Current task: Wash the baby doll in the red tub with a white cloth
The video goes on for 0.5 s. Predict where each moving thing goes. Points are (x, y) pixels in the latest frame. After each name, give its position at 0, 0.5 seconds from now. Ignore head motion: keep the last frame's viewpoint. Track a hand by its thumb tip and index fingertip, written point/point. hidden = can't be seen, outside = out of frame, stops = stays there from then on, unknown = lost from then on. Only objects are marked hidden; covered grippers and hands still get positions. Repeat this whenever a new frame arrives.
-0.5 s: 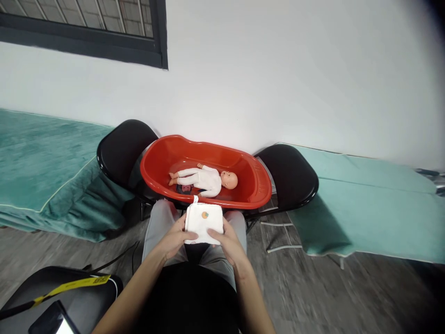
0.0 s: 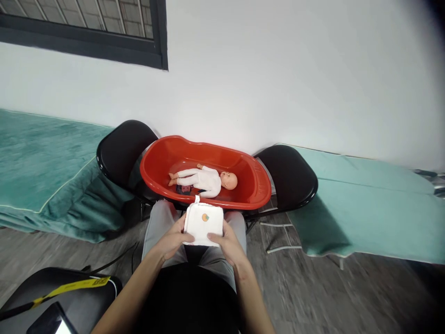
white cloth: (204, 225) (193, 221)
left hand: (195, 241)/(201, 211) (199, 225)/(196, 213)
right hand: (206, 235)/(208, 215) (205, 225)/(209, 216)

